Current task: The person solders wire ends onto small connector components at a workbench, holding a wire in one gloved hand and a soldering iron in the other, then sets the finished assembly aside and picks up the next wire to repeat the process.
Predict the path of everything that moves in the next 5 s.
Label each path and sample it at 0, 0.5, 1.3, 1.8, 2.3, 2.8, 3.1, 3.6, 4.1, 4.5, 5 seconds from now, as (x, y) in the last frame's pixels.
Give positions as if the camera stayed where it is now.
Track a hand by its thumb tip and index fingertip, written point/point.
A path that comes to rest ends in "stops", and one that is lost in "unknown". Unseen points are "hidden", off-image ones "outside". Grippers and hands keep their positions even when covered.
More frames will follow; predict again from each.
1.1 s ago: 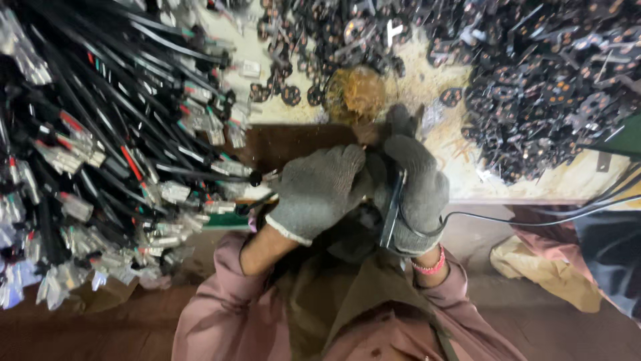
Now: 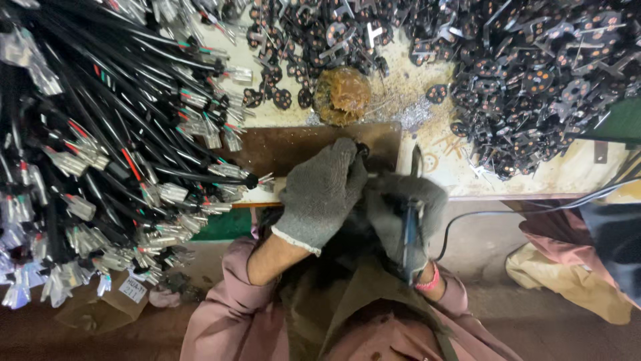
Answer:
blue-handled soldering iron: (412, 209) (422, 200) (414, 188) (410, 225) (417, 198) (432, 182) (432, 184) (394, 196) (397, 191) (411, 193) (387, 215)
black cable with red and green leads: hidden (358, 189) (354, 174) (360, 186) (357, 187) (320, 78) (313, 131) (356, 180) (356, 160) (353, 156) (354, 155)
small black round connector with copper contacts: (362, 150) (352, 154) (346, 143) (356, 176) (351, 157) (311, 123) (280, 96) (325, 129) (358, 152) stops
left hand: (361, 161)/(351, 159) (348, 195)/(354, 184) (349, 181)/(346, 174) (351, 203)/(351, 196) (352, 195)/(348, 186) (312, 84)/(312, 82) (308, 138)/(302, 131) (343, 189)/(343, 175) (348, 172)/(344, 160) (349, 169)/(345, 158) (350, 167)/(345, 157)
right hand: (367, 190)/(383, 186) (366, 189)/(376, 179) (369, 183)/(377, 168) (378, 201)/(381, 189) (366, 188)/(375, 176) (395, 164)/(429, 158) (389, 157)/(406, 155) (364, 183)/(382, 167) (362, 175)/(369, 148) (374, 176)/(387, 164) (368, 209)/(376, 192)

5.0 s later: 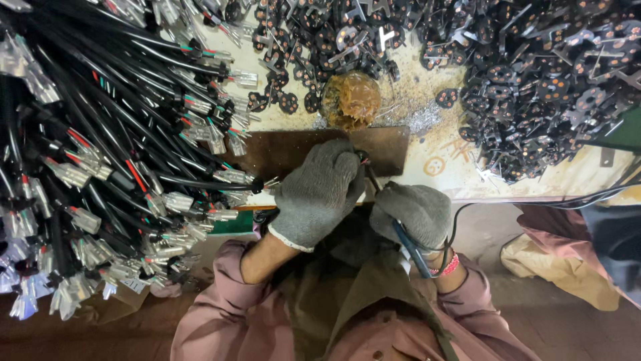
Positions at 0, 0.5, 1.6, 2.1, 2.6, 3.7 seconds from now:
blue-handled soldering iron: (395, 221) (400, 219) (408, 213) (407, 215) (446, 211) (447, 205)
small black round connector with copper contacts: (362, 156) (361, 157) (362, 157) (362, 156) (359, 158) (341, 155)
left hand: (358, 173)/(353, 164) (359, 177)/(354, 164) (361, 175)/(355, 163) (360, 175)/(356, 163) (350, 176)/(350, 164) (338, 170)/(332, 166)
right hand: (375, 214)/(384, 198) (384, 211)/(386, 195) (384, 212)/(391, 194) (384, 207)/(391, 191) (434, 204)/(427, 197) (424, 159)/(438, 153)

